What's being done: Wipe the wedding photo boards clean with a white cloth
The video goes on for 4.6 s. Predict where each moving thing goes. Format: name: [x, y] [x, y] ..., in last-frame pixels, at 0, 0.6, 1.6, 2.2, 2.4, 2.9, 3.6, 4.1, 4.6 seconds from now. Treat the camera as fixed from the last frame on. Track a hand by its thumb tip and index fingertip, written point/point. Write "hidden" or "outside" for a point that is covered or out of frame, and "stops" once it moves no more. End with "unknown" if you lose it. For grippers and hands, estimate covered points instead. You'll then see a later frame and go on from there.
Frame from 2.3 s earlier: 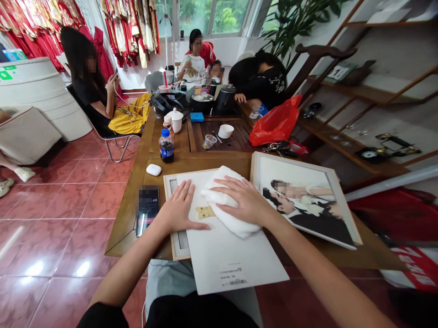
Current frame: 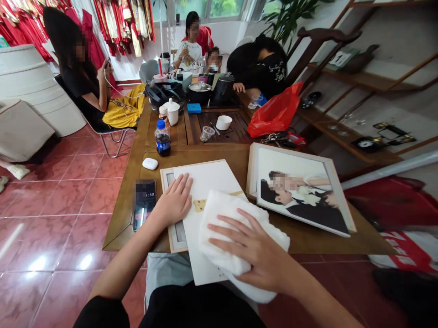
white cloth: [241, 244] [259, 235] [249, 258] [275, 250] [276, 250] [227, 247] [242, 226] [227, 216] [252, 209]
right hand: [227, 270]/[207, 243] [239, 251]/[223, 226] [228, 287]/[211, 253] [266, 253]/[252, 228] [274, 252]/[258, 225] [206, 279]/[191, 250] [232, 232]/[219, 211] [211, 231]/[198, 216] [235, 212]/[226, 198]

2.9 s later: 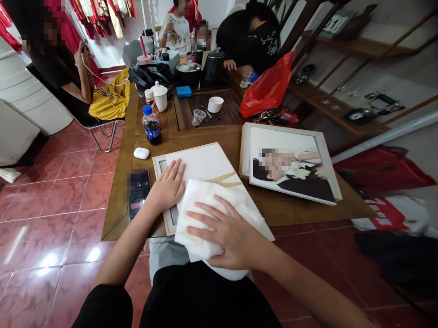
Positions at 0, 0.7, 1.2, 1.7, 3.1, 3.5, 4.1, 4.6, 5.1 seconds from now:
white cloth: [220, 226] [233, 205] [219, 197] [243, 188] [207, 162] [220, 158] [214, 174] [224, 179] [230, 191]
right hand: [203, 257]/[186, 233] [224, 211]/[211, 193] [205, 214]/[192, 200] [227, 193]/[218, 180] [187, 161]/[184, 154] [203, 156]/[200, 149] [198, 184]/[189, 176] [213, 185]/[203, 174] [215, 204]/[202, 195]

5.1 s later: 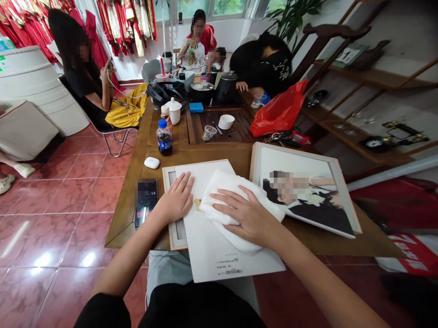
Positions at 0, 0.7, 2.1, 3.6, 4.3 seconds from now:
white cloth: [240, 210] [228, 240] [270, 257] [334, 185] [305, 186]
left hand: [192, 195]/[194, 178] [192, 196]/[194, 179] [191, 195]/[194, 178] [184, 210]/[204, 202] [180, 180]/[191, 168]
right hand: [223, 221]/[210, 210] [216, 263]/[197, 249] [244, 276]/[231, 253] [318, 193]/[331, 169] [303, 243]/[301, 243]

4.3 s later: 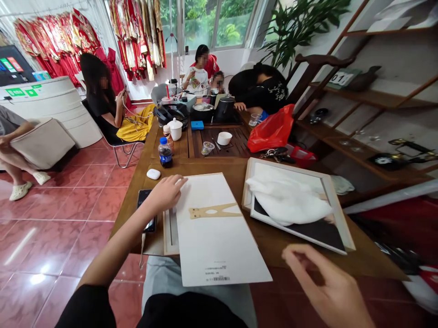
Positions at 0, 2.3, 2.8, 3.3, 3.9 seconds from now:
wedding photo board with dark garden picture and white back with gold stand: [216, 225] [209, 216] [208, 209] stops
right hand: [287, 254]/[287, 255] [225, 271]/[203, 245] [204, 253]/[187, 234] [192, 253]/[179, 234] [187, 251]/[175, 234]

